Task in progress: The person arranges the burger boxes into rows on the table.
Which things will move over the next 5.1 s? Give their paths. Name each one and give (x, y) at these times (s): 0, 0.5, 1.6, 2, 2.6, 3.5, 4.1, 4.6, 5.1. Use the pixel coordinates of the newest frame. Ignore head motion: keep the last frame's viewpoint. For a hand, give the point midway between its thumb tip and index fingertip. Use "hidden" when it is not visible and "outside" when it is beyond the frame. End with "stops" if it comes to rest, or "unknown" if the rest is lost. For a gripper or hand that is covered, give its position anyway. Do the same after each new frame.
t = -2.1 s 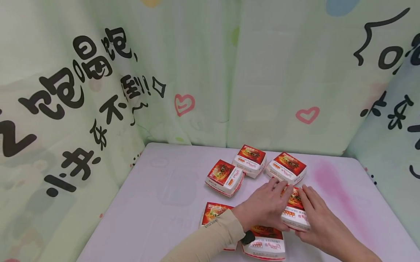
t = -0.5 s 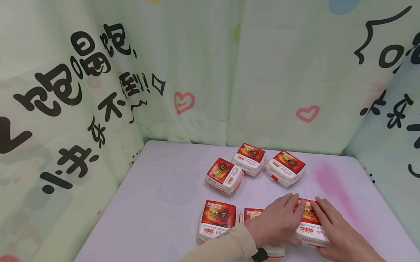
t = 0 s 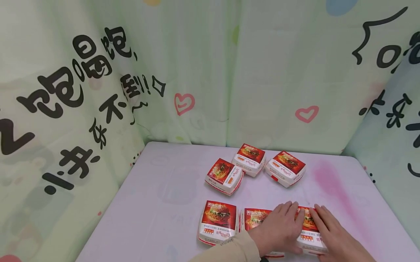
red and white burger box: (310, 229) (308, 236) (306, 238) (302, 238) stops
left hand: (309, 230) (308, 236) (305, 239) (295, 232) (278, 227) (276, 221) (254, 194) (240, 180) (234, 176)
right hand: (315, 229) (308, 237) (304, 239) (305, 227) (299, 217) (293, 223) (278, 202) (264, 191) (251, 182)

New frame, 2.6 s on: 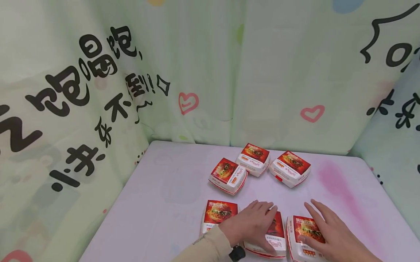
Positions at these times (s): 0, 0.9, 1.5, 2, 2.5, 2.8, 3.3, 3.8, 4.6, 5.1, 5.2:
left hand: (282, 228) (280, 222) (258, 194) (244, 180) (238, 176) (235, 176) (234, 176) (232, 176) (229, 176) (231, 175) (232, 175)
right hand: (304, 218) (297, 224) (282, 202) (268, 191) (255, 182) (247, 179) (240, 178) (238, 178) (236, 180) (236, 178) (237, 176)

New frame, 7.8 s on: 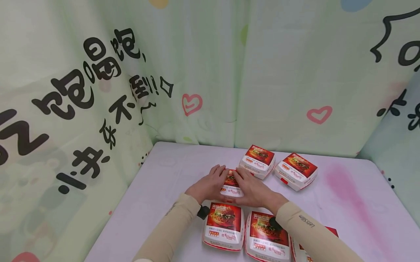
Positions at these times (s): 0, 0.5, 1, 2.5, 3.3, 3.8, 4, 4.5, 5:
left hand: (234, 184) (235, 187) (233, 187) (251, 160) (258, 164) (260, 171) (260, 171) stops
right hand: (237, 184) (238, 186) (238, 188) (263, 166) (262, 165) (263, 167) (265, 168) (266, 167) (268, 164)

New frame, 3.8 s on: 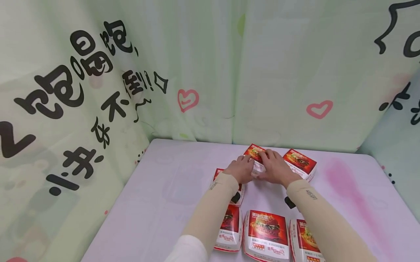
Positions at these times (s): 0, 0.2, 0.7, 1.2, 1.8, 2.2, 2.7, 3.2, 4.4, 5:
red and white burger box: (257, 159) (256, 160) (257, 160) (259, 158) (260, 162) (262, 164) (263, 164) (267, 166) (265, 176) (266, 178)
left hand: (259, 169) (258, 169) (257, 169) (256, 166) (258, 163) (259, 165) (262, 163) (267, 164) (250, 173) (249, 178)
right hand: (262, 164) (263, 165) (264, 164) (266, 162) (267, 163) (270, 166) (271, 165) (273, 168) (271, 177) (272, 179)

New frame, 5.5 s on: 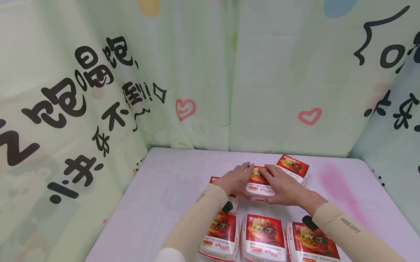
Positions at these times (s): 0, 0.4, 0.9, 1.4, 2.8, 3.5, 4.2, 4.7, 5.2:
red and white burger box: (261, 183) (263, 185) (265, 188) (265, 192) (262, 198) stops
left hand: (259, 180) (265, 183) (266, 186) (266, 191) (264, 196) (266, 184) (279, 176) (287, 174) (292, 178)
right hand: (265, 184) (267, 185) (271, 187) (271, 192) (269, 193) (277, 186) (294, 177) (299, 174) (298, 176)

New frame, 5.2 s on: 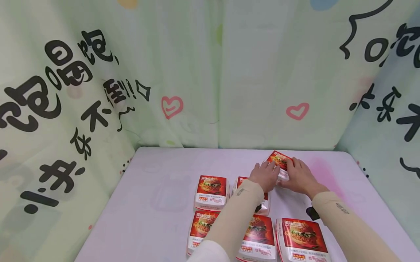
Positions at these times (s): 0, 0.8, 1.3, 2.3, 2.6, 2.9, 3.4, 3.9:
red and white burger box: (280, 167) (285, 169) (284, 168) (282, 170) (282, 173) (283, 177) (285, 180) (288, 183)
left hand: (281, 174) (281, 172) (282, 168) (278, 169) (279, 172) (283, 175) (286, 180) (289, 183)
right hand: (287, 172) (291, 170) (291, 169) (289, 172) (289, 174) (289, 178) (287, 181) (290, 183)

